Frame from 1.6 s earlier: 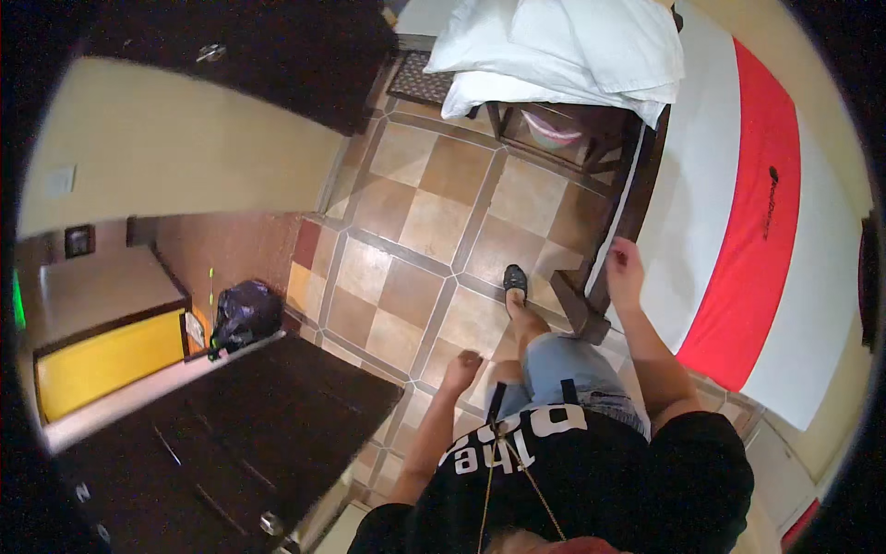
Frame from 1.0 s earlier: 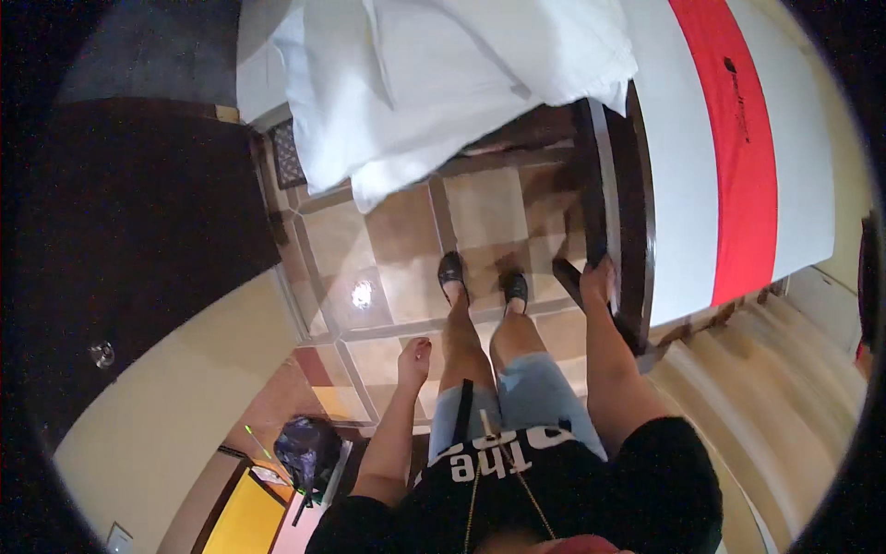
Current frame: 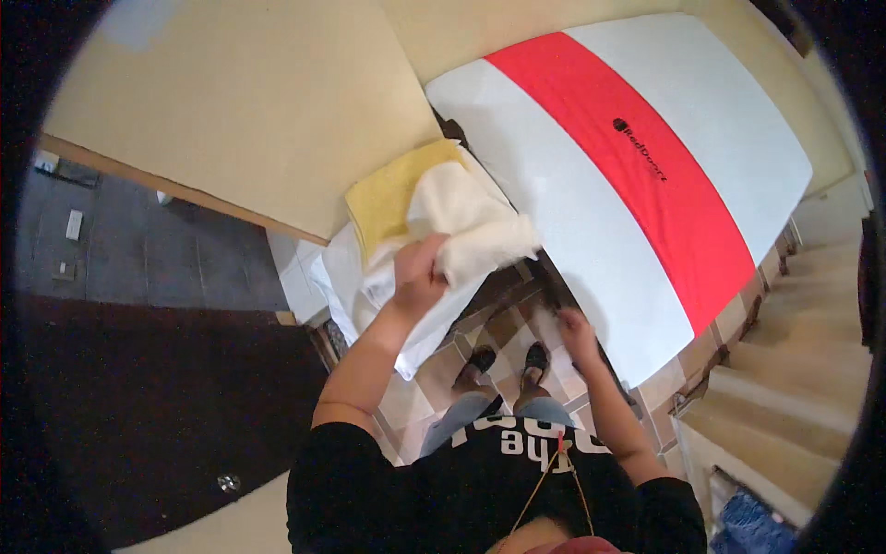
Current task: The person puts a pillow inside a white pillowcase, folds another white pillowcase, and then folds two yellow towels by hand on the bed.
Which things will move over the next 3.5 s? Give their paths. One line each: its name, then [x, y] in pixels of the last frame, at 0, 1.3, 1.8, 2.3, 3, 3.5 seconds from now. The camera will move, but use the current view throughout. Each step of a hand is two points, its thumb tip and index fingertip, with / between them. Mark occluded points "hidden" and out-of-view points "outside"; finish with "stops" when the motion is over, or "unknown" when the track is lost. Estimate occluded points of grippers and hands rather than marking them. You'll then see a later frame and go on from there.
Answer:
white cloth sheet: [468, 224] [659, 551] [659, 538] [761, 527] [788, 451] [801, 429]
left hand: [450, 270]/[447, 246] outside [746, 442]/[751, 435] unknown
right hand: [558, 329]/[564, 315] outside outside unknown

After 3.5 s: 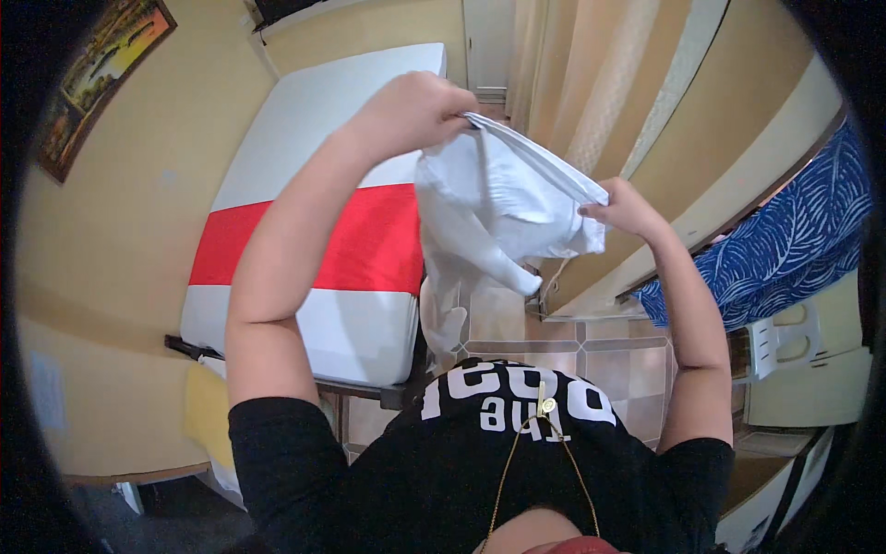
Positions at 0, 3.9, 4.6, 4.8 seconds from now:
white cloth sheet: [498, 215] [629, 326] [692, 293] [696, 306]
left hand: [459, 121]/[465, 109] [489, 311]/[505, 305] [603, 219]/[598, 203] [589, 219]/[583, 230]

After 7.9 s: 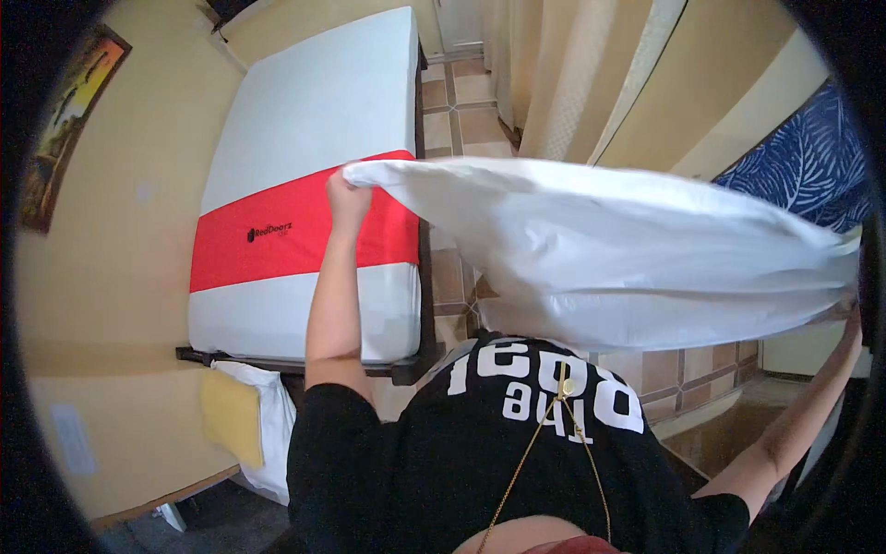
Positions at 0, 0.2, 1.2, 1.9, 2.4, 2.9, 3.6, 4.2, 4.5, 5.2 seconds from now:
white cloth sheet: [609, 256] [623, 248] [540, 271] [544, 314] [564, 322] [604, 346] [582, 357] [575, 359] stops
left hand: [372, 176]/[375, 168] [437, 186]/[450, 184] [295, 149]/[306, 151] [418, 217]/[408, 229] [396, 236]/[398, 240] [589, 394]/[596, 380] [545, 384]/[548, 371] [549, 384]/[549, 374] [560, 400]/[565, 383] [555, 398]/[559, 394]

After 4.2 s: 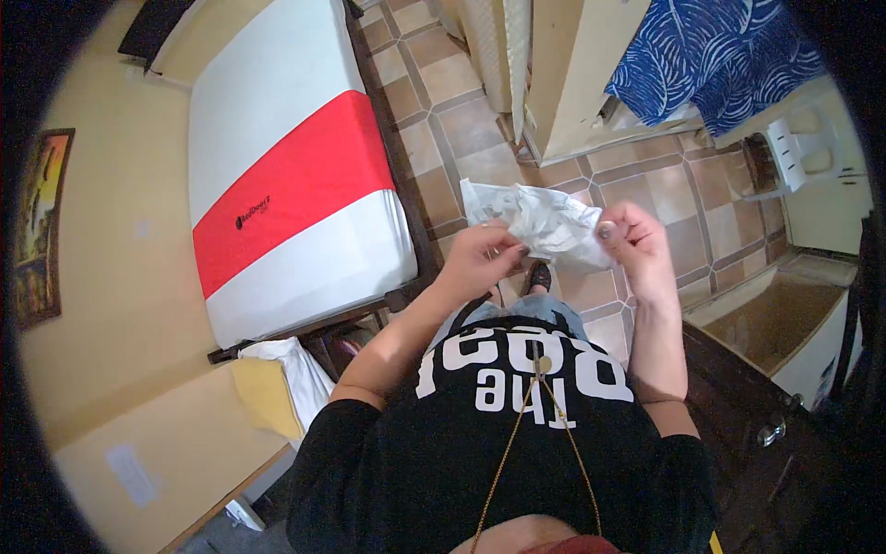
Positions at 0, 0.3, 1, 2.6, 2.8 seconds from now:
white cloth sheet: [540, 222] [537, 215] [534, 216] [583, 233] [581, 229]
left hand: [522, 260]/[520, 249] [537, 275]/[536, 253] [527, 272]/[530, 266] [541, 267]/[554, 257] [540, 262]/[552, 251]
right hand: [592, 233]/[592, 235] [570, 255]/[570, 256] [553, 275]/[551, 252] [566, 274]/[564, 264] [564, 267]/[564, 259]

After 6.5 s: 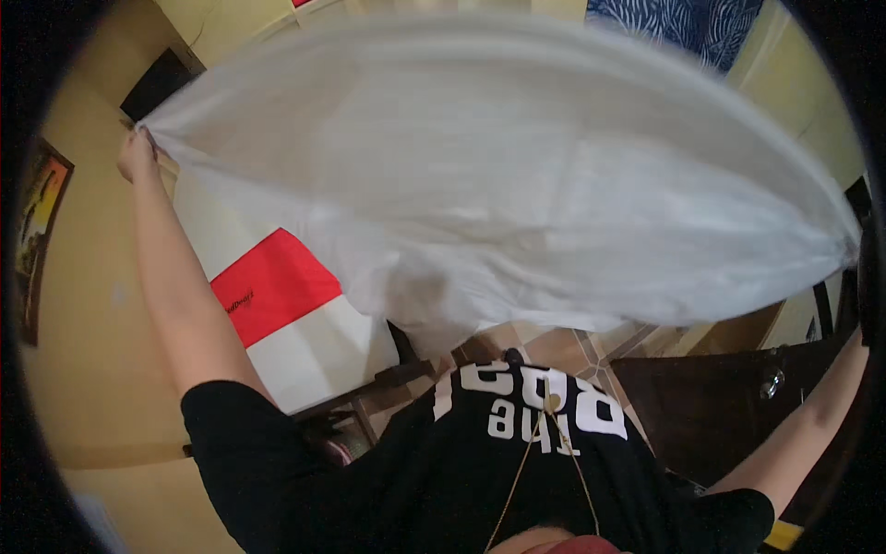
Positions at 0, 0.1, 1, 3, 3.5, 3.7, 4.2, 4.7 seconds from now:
white cloth sheet: [498, 187] [497, 212] [573, 356] [605, 142] [565, 192] [551, 208] [524, 240] [473, 347]
left hand: [139, 124]/[139, 130] [155, 138]/[156, 138] [604, 69]/[606, 58] outside unknown

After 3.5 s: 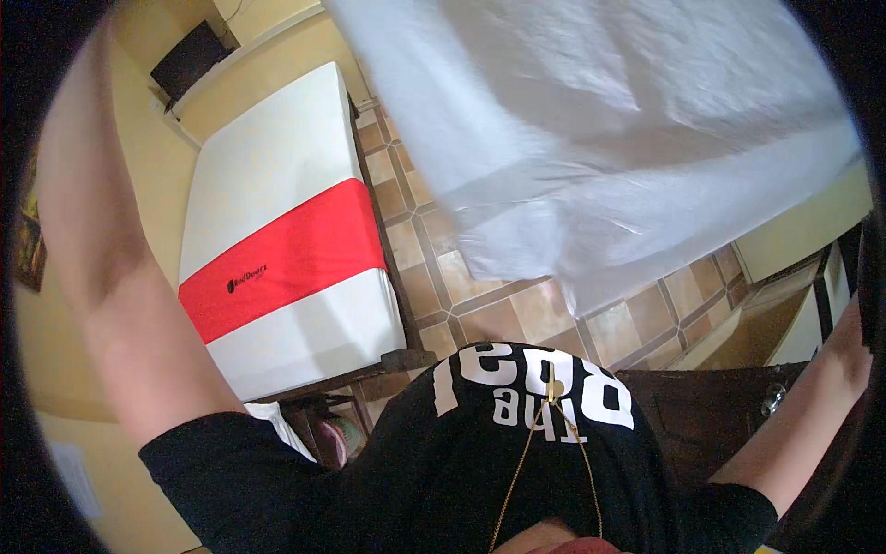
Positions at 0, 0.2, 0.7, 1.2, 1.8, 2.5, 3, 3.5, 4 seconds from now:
white cloth sheet: [575, 174] [561, 190] [533, 223] [476, 326] [313, 134] [291, 72] [261, 61] [253, 86] [292, 54]

